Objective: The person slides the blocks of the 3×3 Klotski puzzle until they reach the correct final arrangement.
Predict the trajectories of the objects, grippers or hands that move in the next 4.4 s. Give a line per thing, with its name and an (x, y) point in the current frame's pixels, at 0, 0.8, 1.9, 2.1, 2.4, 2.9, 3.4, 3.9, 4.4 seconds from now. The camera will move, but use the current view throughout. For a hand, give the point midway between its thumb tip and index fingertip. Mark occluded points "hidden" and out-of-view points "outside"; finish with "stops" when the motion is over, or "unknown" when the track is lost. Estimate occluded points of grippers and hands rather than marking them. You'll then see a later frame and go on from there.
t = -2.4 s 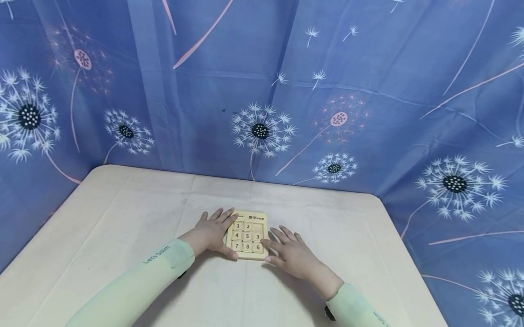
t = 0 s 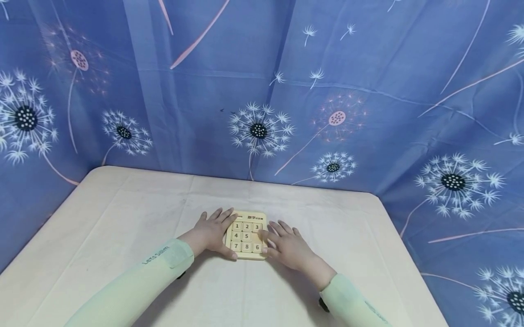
right hand: (263, 240) (264, 260) (262, 260) (262, 259) (262, 258) (262, 255) (261, 252) unknown

